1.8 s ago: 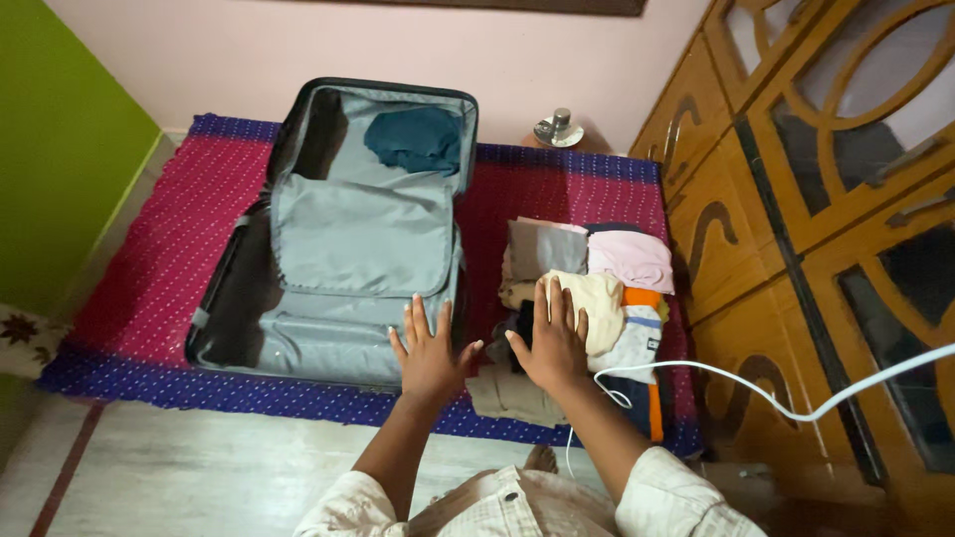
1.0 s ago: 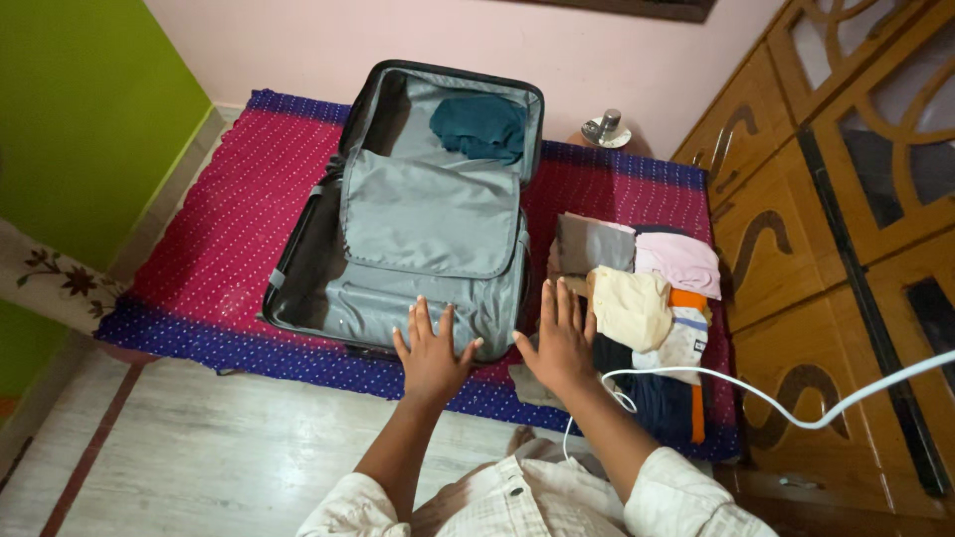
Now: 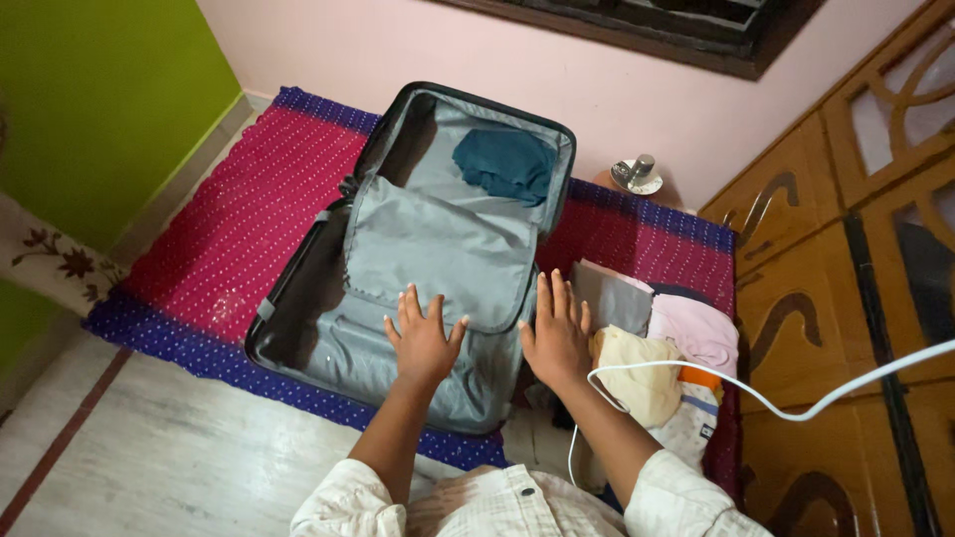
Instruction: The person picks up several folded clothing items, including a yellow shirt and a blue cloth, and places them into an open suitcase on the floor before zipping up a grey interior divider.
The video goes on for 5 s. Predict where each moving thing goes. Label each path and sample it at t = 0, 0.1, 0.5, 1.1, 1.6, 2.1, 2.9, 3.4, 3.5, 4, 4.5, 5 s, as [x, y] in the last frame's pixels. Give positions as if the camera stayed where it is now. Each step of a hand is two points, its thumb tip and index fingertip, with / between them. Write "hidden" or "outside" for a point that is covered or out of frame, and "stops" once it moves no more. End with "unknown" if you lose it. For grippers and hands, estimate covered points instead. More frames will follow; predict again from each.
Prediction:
left hand: [466, 322]/[438, 297] [462, 313]/[434, 289] [439, 266]/[418, 240] [426, 219]/[414, 193] [450, 190]/[440, 165] [486, 166]/[474, 150] [486, 159]/[463, 150] [470, 156]/[472, 162] [465, 144]/[466, 164] [481, 143]/[484, 157] [484, 143]/[492, 159] [474, 134]/[483, 142]
right hand: [521, 324]/[546, 273] [518, 318]/[543, 267] [492, 278]/[525, 234] [485, 237]/[520, 204] [489, 187]/[524, 164] [522, 189]/[558, 188] [519, 183]/[557, 178] [534, 180]/[539, 196] [530, 179]/[539, 194] [524, 175]/[533, 189] [523, 169]/[527, 168] [535, 174]/[535, 177]

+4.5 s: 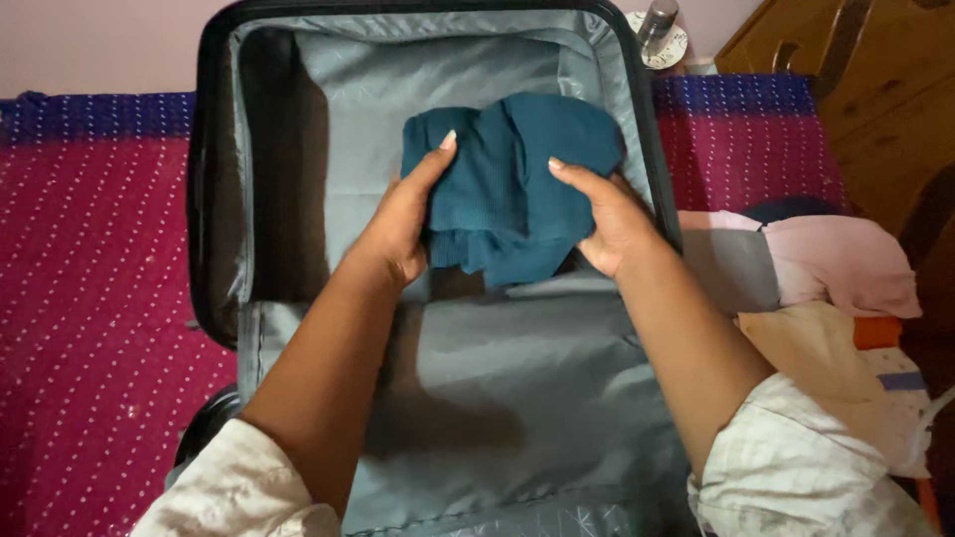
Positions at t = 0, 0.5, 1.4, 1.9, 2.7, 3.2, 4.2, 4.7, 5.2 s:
folded teal cloth: [510, 183] [542, 208] [678, 417] outside outside outside outside outside outside
left hand: [451, 143]/[469, 156] [452, 170]/[460, 152] [511, 405]/[516, 325] outside/[589, 468] outside outside outside outside outside
right hand: [558, 165]/[551, 149] [626, 190]/[602, 179] [817, 404]/[754, 335] outside/[847, 451] outside outside outside outside outside

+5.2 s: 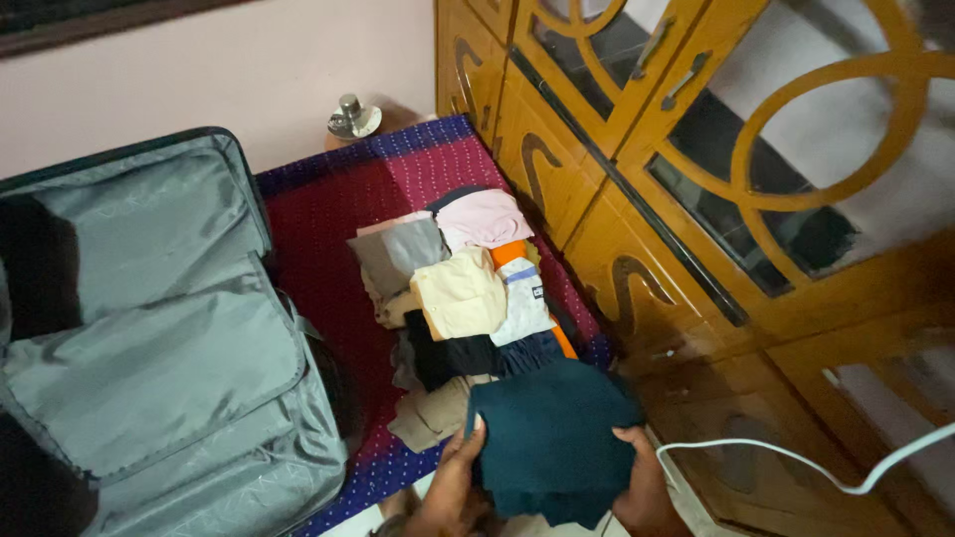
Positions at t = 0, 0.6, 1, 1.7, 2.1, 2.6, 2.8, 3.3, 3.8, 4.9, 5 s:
folded teal cloth: [554, 440] [496, 374] [490, 343] [488, 341] [490, 341] [499, 363] stops
left hand: [477, 416]/[489, 417] [435, 363]/[449, 357] [439, 337]/[451, 333] [447, 345]/[436, 348] [489, 352]/[473, 325] [488, 354]/[471, 327] [487, 356]/[469, 328] [483, 359]/[460, 333] [472, 403]/[448, 363] [379, 472]/[338, 433] [364, 479]/[322, 436]
right hand: [619, 430]/[602, 423] [542, 361]/[531, 353] [531, 330]/[521, 327] [511, 329]/[520, 317] [499, 345]/[510, 316] [496, 348]/[506, 322] [494, 349]/[505, 324] [488, 349]/[512, 318] [460, 366]/[488, 319] [400, 450]/[422, 378] [384, 452]/[404, 382]

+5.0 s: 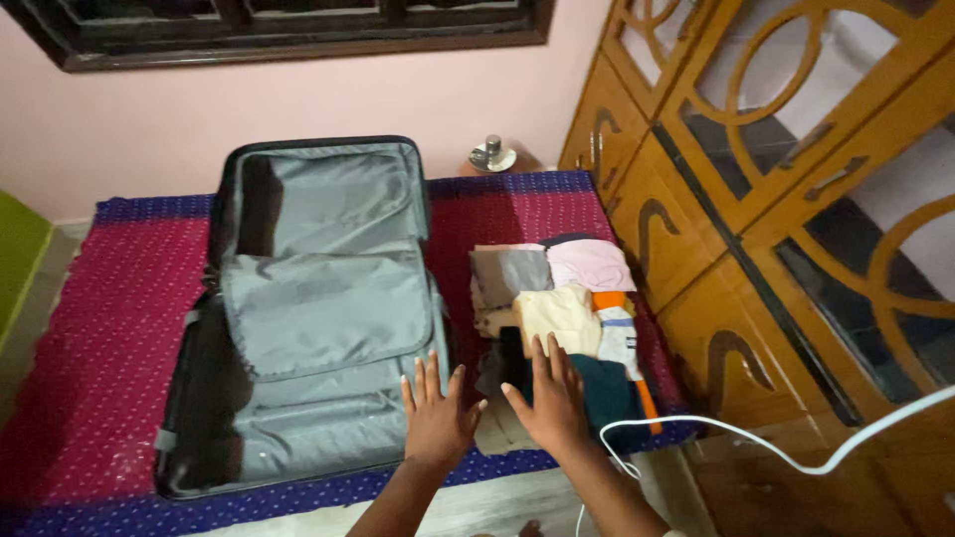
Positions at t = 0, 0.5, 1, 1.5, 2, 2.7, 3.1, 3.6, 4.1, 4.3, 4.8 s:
grey suitcase divider flap: [328, 313] [328, 313] [328, 313] [328, 313] [328, 313] [349, 306] [326, 294] [300, 214] [307, 198] [304, 212] [304, 212]
left hand: [483, 404]/[459, 361] [375, 402]/[352, 364] [304, 404]/[281, 373] [291, 375]/[262, 350] [275, 339]/[235, 325] [263, 331]/[246, 337] [241, 283]/[240, 285] [224, 194]/[225, 198] [271, 192]/[258, 177] [282, 200]/[254, 176] [269, 230]/[249, 199]
right hand: [506, 386]/[538, 335] [404, 389]/[438, 335] [343, 392]/[372, 336] [351, 351]/[381, 303] [381, 334]/[412, 294] [381, 306]/[397, 294] [392, 284]/[398, 273] [385, 198]/[385, 191] [376, 169]/[386, 169] [363, 193]/[393, 178] [367, 200]/[382, 177]

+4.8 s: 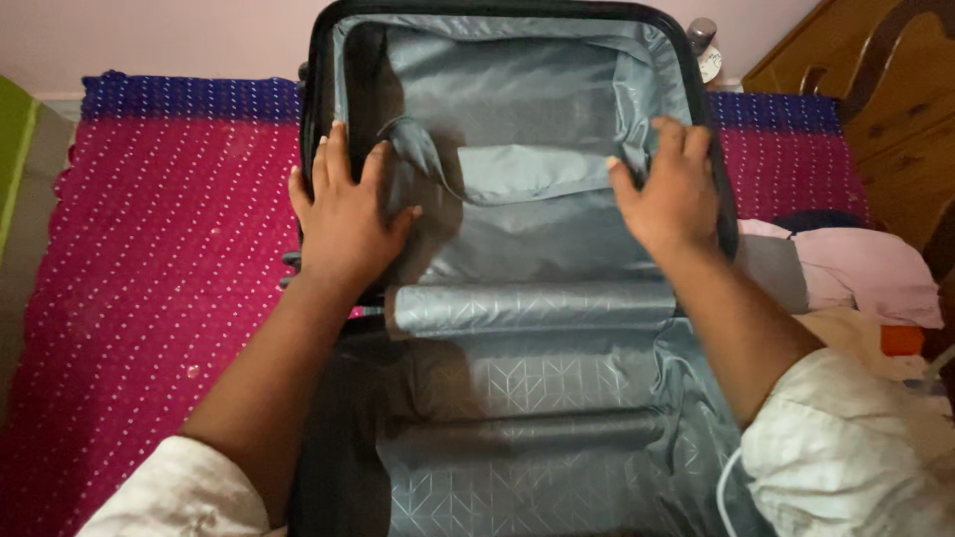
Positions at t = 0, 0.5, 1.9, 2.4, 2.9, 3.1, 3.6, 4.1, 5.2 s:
grey suitcase divider flap: [519, 209] [519, 209] [558, 196] [527, 203] [527, 203] [529, 206] [532, 196] stops
left hand: [415, 215]/[380, 143] [417, 218]/[382, 155] [362, 191]/[365, 162] [364, 195]/[372, 167] [375, 200]/[378, 169] [376, 201]/[379, 171] [384, 213]/[388, 187] [399, 216]/[392, 190] [686, 246]/[684, 230]
right hand: [614, 167]/[660, 120] [737, 125]/[783, 91] [456, 233]/[440, 183] [423, 278]/[415, 254] [416, 268]/[414, 250] [428, 242]/[429, 237] [456, 213]/[446, 178] [682, 195]/[683, 167] [701, 229]/[725, 212]

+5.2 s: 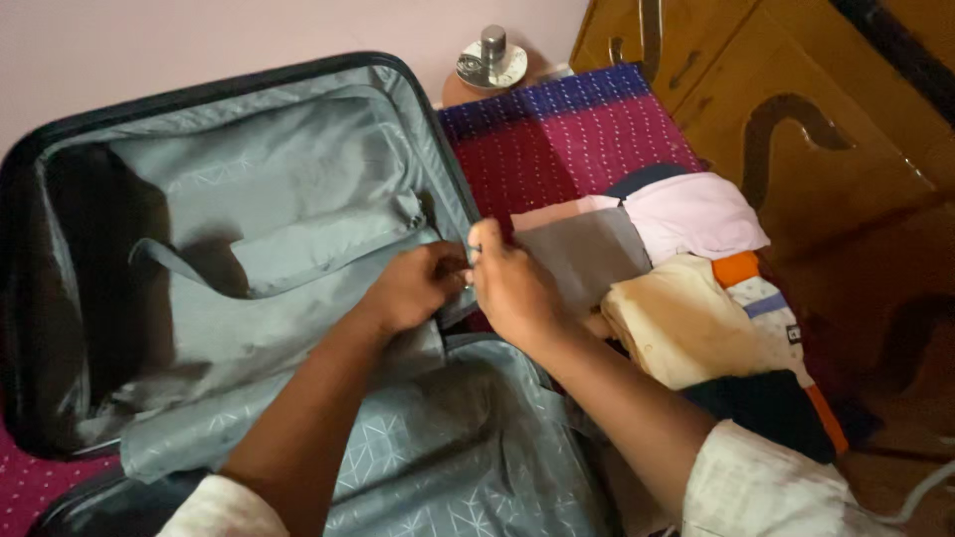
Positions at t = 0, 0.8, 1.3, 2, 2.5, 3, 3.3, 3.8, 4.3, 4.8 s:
grey suitcase divider flap: [291, 291] [291, 291] [291, 291] [291, 291] [291, 291] [291, 291] [291, 291] [291, 291] [291, 291] [256, 280]
left hand: [469, 279]/[470, 261] [479, 286]/[472, 277] [475, 291]/[471, 279] [465, 289]/[461, 276] [466, 305]/[456, 288] [449, 299]/[461, 286] [446, 294]/[465, 276] [430, 318]/[462, 306] [432, 311]/[453, 301] [433, 258]/[431, 246]
right hand: [470, 261]/[483, 239] [478, 255]/[476, 239] [477, 255]/[481, 228] [481, 261]/[487, 222] [474, 257]/[478, 216] [476, 261]/[481, 216] [473, 258]/[477, 214] [476, 258]/[482, 216] [474, 257]/[481, 217] [472, 262]/[476, 223]

